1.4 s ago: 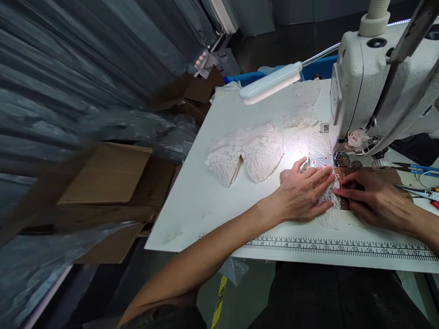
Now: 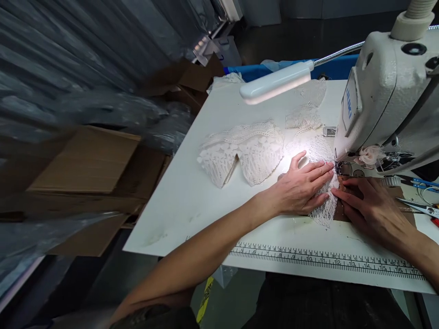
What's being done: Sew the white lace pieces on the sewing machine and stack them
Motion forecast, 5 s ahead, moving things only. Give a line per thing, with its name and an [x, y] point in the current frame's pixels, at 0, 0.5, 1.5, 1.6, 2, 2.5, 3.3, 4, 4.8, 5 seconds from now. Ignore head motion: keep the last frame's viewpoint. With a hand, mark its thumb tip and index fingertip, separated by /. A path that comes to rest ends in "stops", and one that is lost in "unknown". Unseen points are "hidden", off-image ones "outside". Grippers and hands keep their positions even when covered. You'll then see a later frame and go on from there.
white lace piece: [327, 203] [327, 201] [326, 200] [327, 200] [327, 197] [329, 190] [332, 187] [333, 195] [332, 190] [333, 190]
left hand: [330, 193]/[334, 175] [330, 194]/[336, 174] [330, 195]/[336, 174] [331, 195]/[335, 174] [332, 191]/[334, 171] [332, 184]/[333, 163] [328, 193]/[328, 184] [336, 193]/[339, 189] [330, 197]/[331, 198] [334, 199]/[334, 201]
right hand: [347, 200]/[332, 192] [346, 200]/[332, 193] [344, 201]/[333, 193] [344, 202]/[332, 193] [344, 198]/[334, 188] [342, 191]/[335, 177] [379, 207]/[363, 192] [345, 198]/[345, 200] [345, 216]/[330, 201] [343, 217]/[331, 205]

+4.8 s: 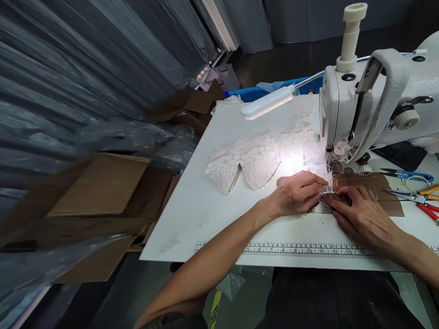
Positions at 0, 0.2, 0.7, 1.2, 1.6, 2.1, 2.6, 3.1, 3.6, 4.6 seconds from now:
white lace piece: [324, 186] [324, 186] [324, 184] [323, 183] [321, 176] [318, 170] [320, 173] [319, 170] [318, 168] [321, 172]
left hand: [322, 191]/[324, 194] [325, 193]/[326, 196] [324, 194]/[324, 197] [322, 194]/[324, 198] [326, 196]/[320, 198] [325, 187]/[323, 190] [321, 176]/[322, 181] [324, 185]/[324, 187] [323, 186]/[322, 191] [325, 190]/[326, 192]
right hand: [337, 208]/[323, 197] [336, 209]/[324, 200] [344, 177]/[334, 175] [343, 188]/[329, 184] [341, 189]/[329, 186] [337, 184]/[328, 177] [347, 182]/[335, 180] [340, 199]/[327, 195] [341, 199]/[326, 195] [340, 186]/[330, 178]

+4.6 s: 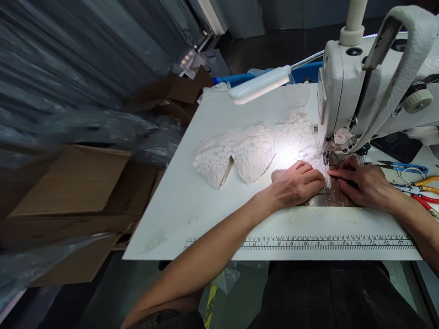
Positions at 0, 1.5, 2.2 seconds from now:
white lace piece: [318, 164] [310, 153] [308, 145]
left hand: [322, 182]/[323, 185] [315, 183]/[322, 177] [317, 183]/[322, 171]

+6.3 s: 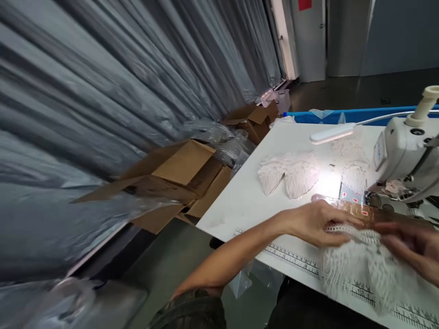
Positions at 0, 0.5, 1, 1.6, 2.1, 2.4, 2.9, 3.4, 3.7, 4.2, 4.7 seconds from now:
white lace piece: [364, 260] [375, 241] [367, 232] [345, 230] [341, 231] [341, 230] [342, 231] [341, 230] [342, 229] [341, 231] [349, 235]
left hand: [348, 243]/[364, 228] [358, 244]/[365, 225] [355, 240]/[355, 222] [339, 219]/[343, 198] [339, 213]/[340, 200] [339, 212]/[338, 198] [341, 213]/[339, 198] [339, 211]/[338, 198] [341, 213]/[337, 198] [337, 208]/[338, 196] [351, 220]/[351, 220]
right hand: [380, 245]/[377, 237] [385, 216]/[385, 216] [382, 219]/[383, 214] [364, 216]/[355, 209] [365, 228]/[355, 213] [368, 228]/[356, 217] [372, 233]/[356, 225] [372, 239]/[355, 231] stops

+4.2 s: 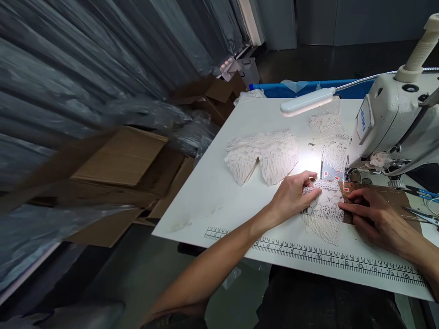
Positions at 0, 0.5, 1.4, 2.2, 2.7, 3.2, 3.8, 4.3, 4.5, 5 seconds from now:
white lace piece: [335, 154] [335, 154] [335, 154] [335, 154] [335, 154] [335, 154] [335, 154] [336, 141] stops
white lace piece: [324, 210] [332, 213] [333, 204] [334, 202] [335, 204] [336, 198] [340, 192] [333, 186] [338, 190] [340, 189]
left hand: [318, 189]/[319, 176] [333, 199]/[333, 199] [341, 188]/[341, 183] [340, 189]/[342, 184] [341, 188]/[340, 185] [341, 189]/[341, 185] [342, 183]/[344, 173] [336, 152]/[337, 151] [342, 182]/[342, 179] [341, 198]/[336, 199]
right hand: [352, 213]/[336, 206] [354, 213]/[337, 208] [356, 204]/[342, 196] [356, 201]/[342, 193] [355, 201]/[342, 194] [354, 198]/[344, 188] [354, 194]/[345, 185] [361, 202]/[348, 186] [369, 205]/[354, 192] [352, 210]/[345, 194]

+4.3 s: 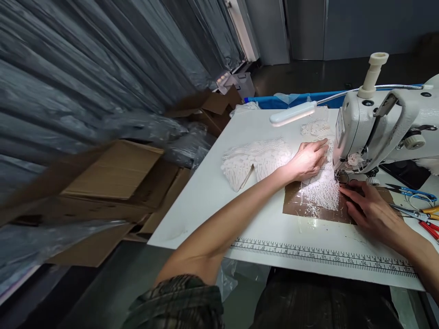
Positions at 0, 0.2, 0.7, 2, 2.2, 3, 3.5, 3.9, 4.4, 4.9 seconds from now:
white lace piece: [322, 187] [328, 191] [329, 190] [329, 187] [328, 187] [328, 185] [329, 185] [327, 181] stops
left hand: [324, 156]/[326, 155] [330, 184]/[331, 181] [330, 198]/[326, 200] [332, 201]/[332, 202] [332, 201]/[331, 203] [332, 201]/[325, 204] [332, 203]/[328, 206] [331, 200]/[327, 202] [333, 191]/[330, 194] [331, 181]/[330, 185]
right hand: [348, 201]/[337, 187] [355, 203]/[342, 192] [339, 208]/[333, 194] [349, 205]/[335, 202] [350, 191]/[340, 184] [347, 194]/[337, 187] [348, 200]/[333, 196] [347, 199]/[331, 193] [343, 193]/[332, 185] [347, 196]/[335, 191]

